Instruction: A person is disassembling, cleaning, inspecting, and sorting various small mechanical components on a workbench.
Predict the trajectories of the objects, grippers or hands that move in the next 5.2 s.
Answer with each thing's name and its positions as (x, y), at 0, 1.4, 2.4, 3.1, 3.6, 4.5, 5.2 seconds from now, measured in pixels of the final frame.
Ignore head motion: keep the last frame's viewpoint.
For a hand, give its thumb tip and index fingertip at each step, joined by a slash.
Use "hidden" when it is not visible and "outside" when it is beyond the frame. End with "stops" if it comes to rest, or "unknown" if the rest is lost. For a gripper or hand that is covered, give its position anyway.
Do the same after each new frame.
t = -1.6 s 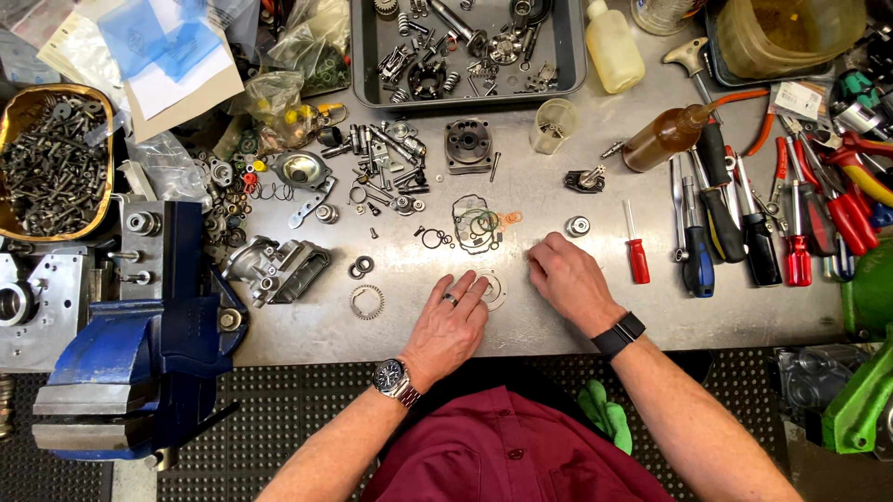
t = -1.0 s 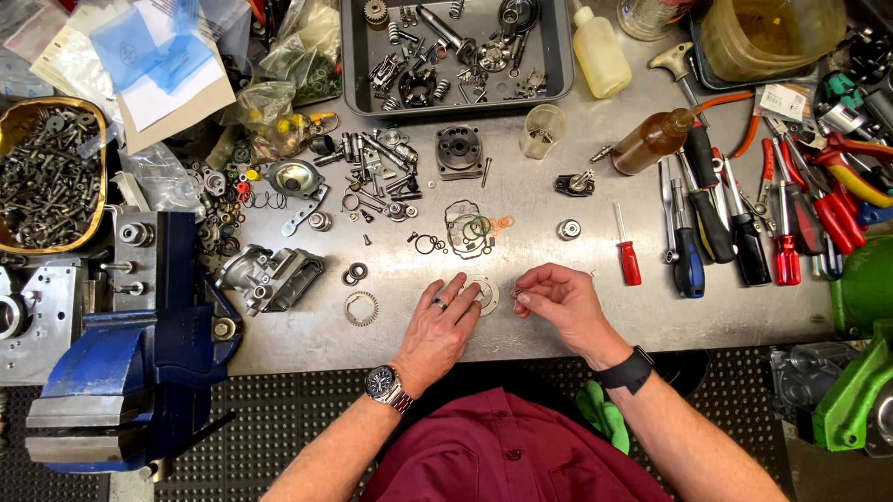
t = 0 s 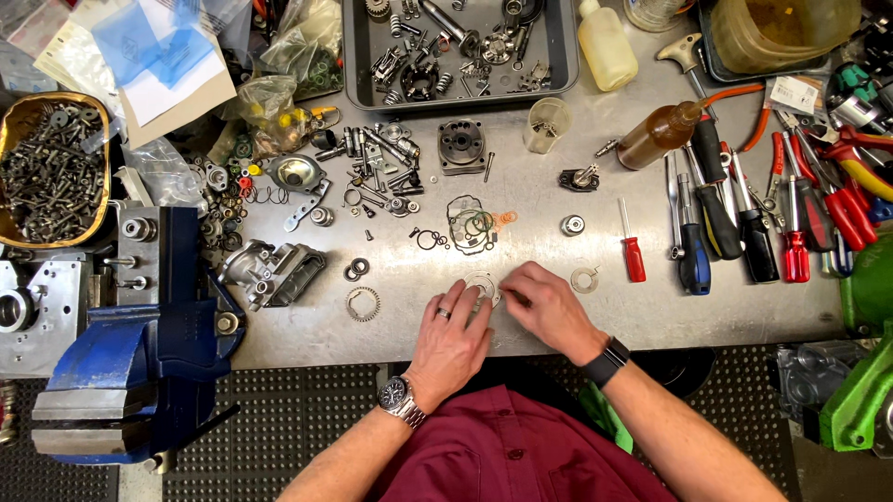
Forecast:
tiny metal vane: hidden hidden hidden hidden (521, 289) (498, 299) (494, 305)
left hand: (489, 326)/(491, 302) (482, 335)/(486, 303) (481, 335)/(485, 305) (480, 315)/(483, 300) (477, 312)/(478, 302) (494, 308)/(496, 297) (496, 312)/(492, 307)
right hand: (503, 292)/(501, 289) (495, 307)/(490, 302) (495, 314)/(491, 304) (607, 280)/(597, 267) (527, 296)/(525, 284) (500, 306)/(500, 294) (501, 309)/(496, 307)

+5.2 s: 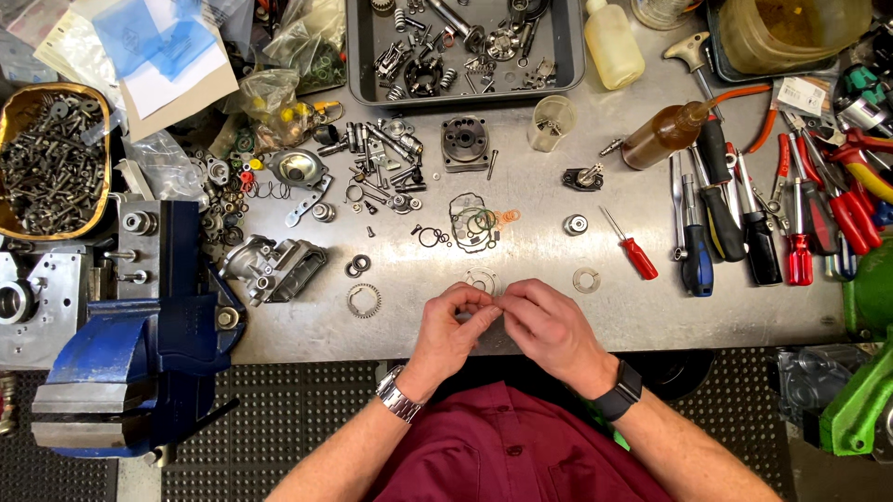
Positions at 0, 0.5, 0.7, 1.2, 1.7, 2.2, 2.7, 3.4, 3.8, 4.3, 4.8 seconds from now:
round slotted metal pump disc: (480, 284) (480, 284) (480, 284) (480, 284) (480, 284) (480, 284) (480, 284) (480, 294) (484, 304) (501, 311) (505, 317)
tiny metal vane: (497, 303) (497, 324) (492, 280) hidden hidden hidden hidden hidden hidden hidden hidden
left hand: (499, 310)/(495, 305) (494, 330)/(493, 323) (481, 330)/(480, 313) (479, 330)/(480, 300) (479, 315)/(480, 299) (485, 311)/(480, 303) (485, 312)/(480, 305) (443, 315)/(440, 263) (475, 303)/(475, 279) (490, 321)/(499, 295) (495, 330)/(505, 301)
right hand: (504, 307)/(499, 305) (500, 316)/(503, 316) (497, 286)/(499, 284) (487, 284)/(500, 285) (494, 288)/(503, 287) (494, 293)/(500, 292) (493, 305)/(490, 298) (479, 321)/(484, 273) (481, 335)/(493, 281) (497, 338)/(504, 272) (505, 344)/(506, 279)

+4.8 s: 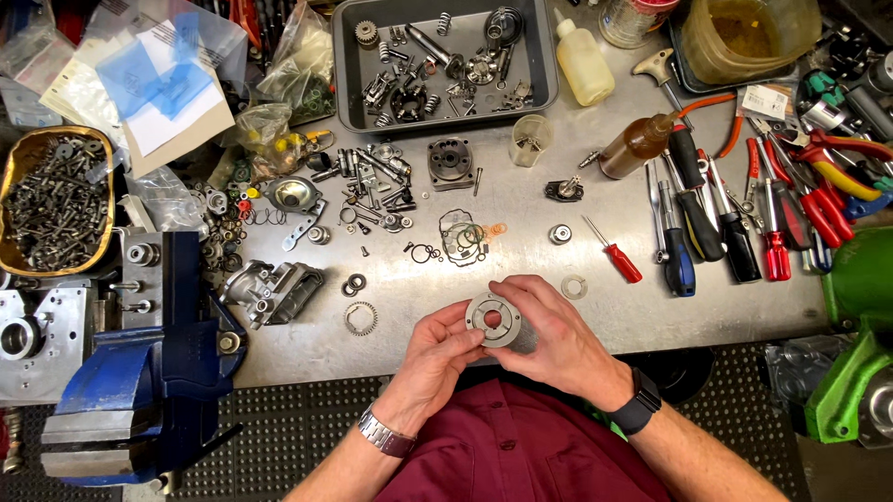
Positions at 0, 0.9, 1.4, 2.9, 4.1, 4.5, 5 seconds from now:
round slotted metal pump disc: (493, 319) (496, 321) (469, 334) (358, 206) (503, 292) stops
steel drive shaft: (435, 50) (435, 50) (435, 50) (421, 197) (505, 291) stops
left hand: (485, 333)/(493, 305) (481, 322)/(490, 304) (457, 335)/(468, 326) (345, 209)/(363, 199) (492, 289)/(496, 280) stops
right hand: (494, 346)/(492, 284) (512, 320)/(507, 305) (504, 326)/(493, 314) (430, 221)/(433, 205) (522, 317)/(515, 283) (515, 301)/(513, 260) (509, 304)/(507, 265)

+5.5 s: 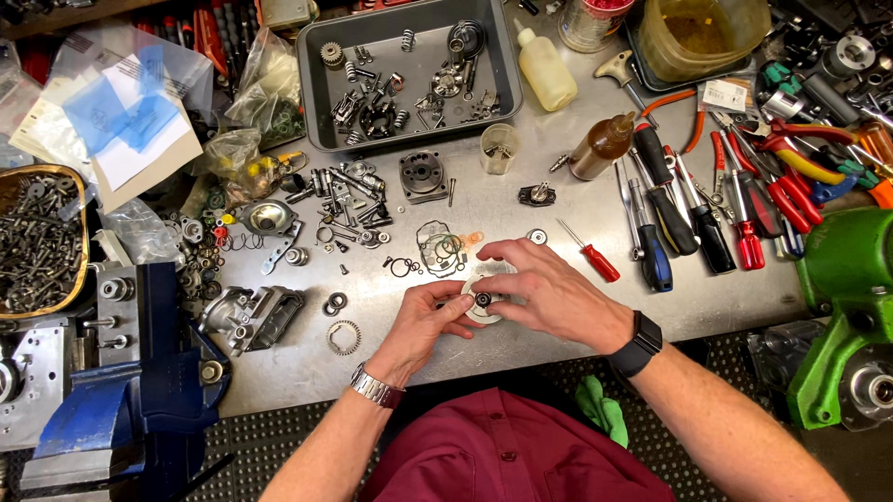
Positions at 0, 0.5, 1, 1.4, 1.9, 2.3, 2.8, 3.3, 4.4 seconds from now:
left hand: (474, 297)/(478, 287) (472, 299)/(476, 288) (472, 300)/(477, 288) (474, 301)/(476, 288) (474, 300)/(477, 287) (474, 298)/(477, 288) (474, 303)/(477, 294) (476, 301)/(477, 290) (457, 311)/(455, 282)
right hand: (494, 309)/(476, 290) (481, 313)/(487, 292) (483, 314)/(490, 296) (486, 319)/(483, 298) (485, 313)/(481, 295) (492, 298)/(497, 277) (492, 301)/(496, 292) (494, 298)/(498, 287) (507, 294)/(510, 280)

